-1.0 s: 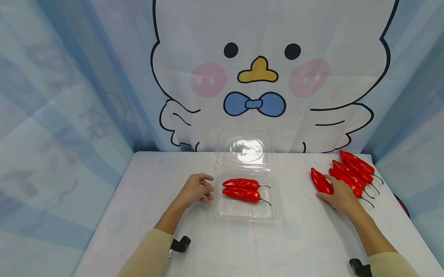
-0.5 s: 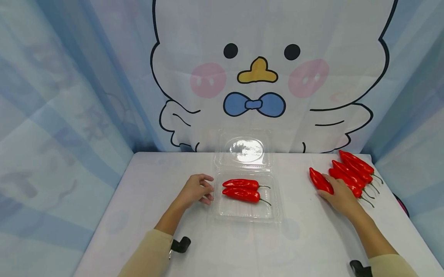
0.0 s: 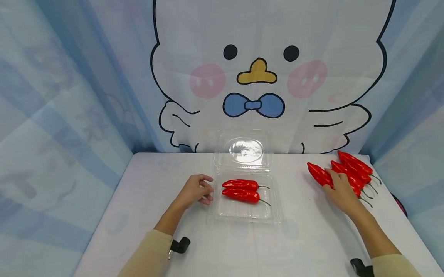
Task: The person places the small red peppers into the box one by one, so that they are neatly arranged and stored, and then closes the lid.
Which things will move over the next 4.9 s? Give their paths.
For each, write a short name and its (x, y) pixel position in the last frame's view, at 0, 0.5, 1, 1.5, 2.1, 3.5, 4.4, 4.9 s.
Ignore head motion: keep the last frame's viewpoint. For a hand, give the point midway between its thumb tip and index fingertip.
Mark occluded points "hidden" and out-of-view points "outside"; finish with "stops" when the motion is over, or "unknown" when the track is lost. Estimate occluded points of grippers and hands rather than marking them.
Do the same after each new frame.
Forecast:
small red pepper: (321, 175) (315, 169) (303, 168) (289, 172) (272, 175) (243, 195) (239, 201) (238, 203)
right hand: (324, 179) (318, 173) (306, 172) (293, 176) (277, 177) (249, 196) (243, 202) (242, 204)

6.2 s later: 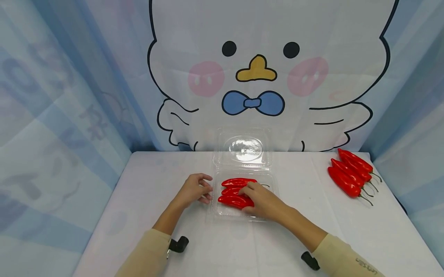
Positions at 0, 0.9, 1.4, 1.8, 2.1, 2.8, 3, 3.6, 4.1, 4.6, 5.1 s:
right hand: (243, 202) (262, 190) (289, 179) (310, 178) (324, 177) (340, 181) (341, 183) (342, 187) stops

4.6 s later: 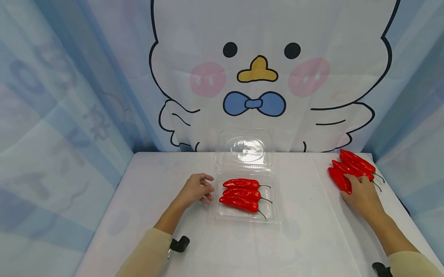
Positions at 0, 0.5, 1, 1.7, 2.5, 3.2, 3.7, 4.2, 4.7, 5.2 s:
small red pepper: (342, 182) (342, 182) (336, 180) (321, 175) (293, 176) (272, 184) (257, 192) (246, 199) (241, 207) (240, 211)
right hand: (344, 188) (345, 188) (339, 185) (324, 181) (297, 181) (277, 188) (264, 194) (252, 201) (247, 206) (247, 208)

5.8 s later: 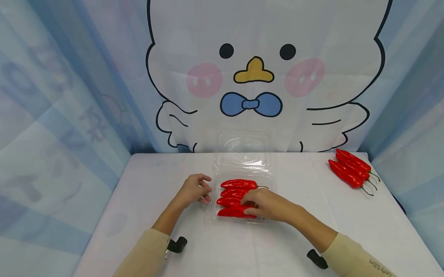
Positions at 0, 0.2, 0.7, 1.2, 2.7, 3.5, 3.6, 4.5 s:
right hand: (244, 210) (243, 210) (242, 211) (242, 212) (274, 191) (317, 174) (322, 173) (344, 174)

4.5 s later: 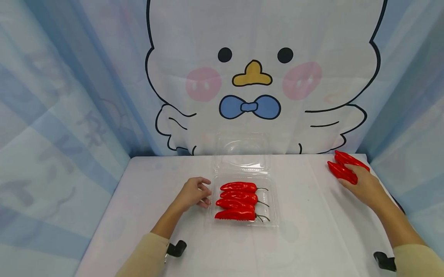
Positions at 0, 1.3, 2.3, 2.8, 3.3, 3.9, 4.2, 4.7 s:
small red pepper: (344, 174) (341, 178) (336, 181) (335, 180) (334, 180) (330, 174) (324, 171) (310, 169)
right hand: (343, 175) (344, 179) (338, 182) (339, 183) (337, 182) (333, 177) (327, 174) (315, 173)

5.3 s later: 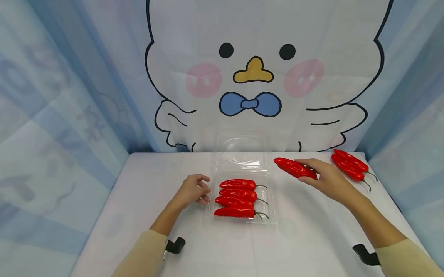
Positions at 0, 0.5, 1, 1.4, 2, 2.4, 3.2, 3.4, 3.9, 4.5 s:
small red pepper: (296, 168) (277, 170) (267, 173) (258, 173) (247, 177) (242, 178) (238, 182) stops
right hand: (299, 172) (280, 173) (269, 174) (261, 174) (251, 178) (246, 179) stops

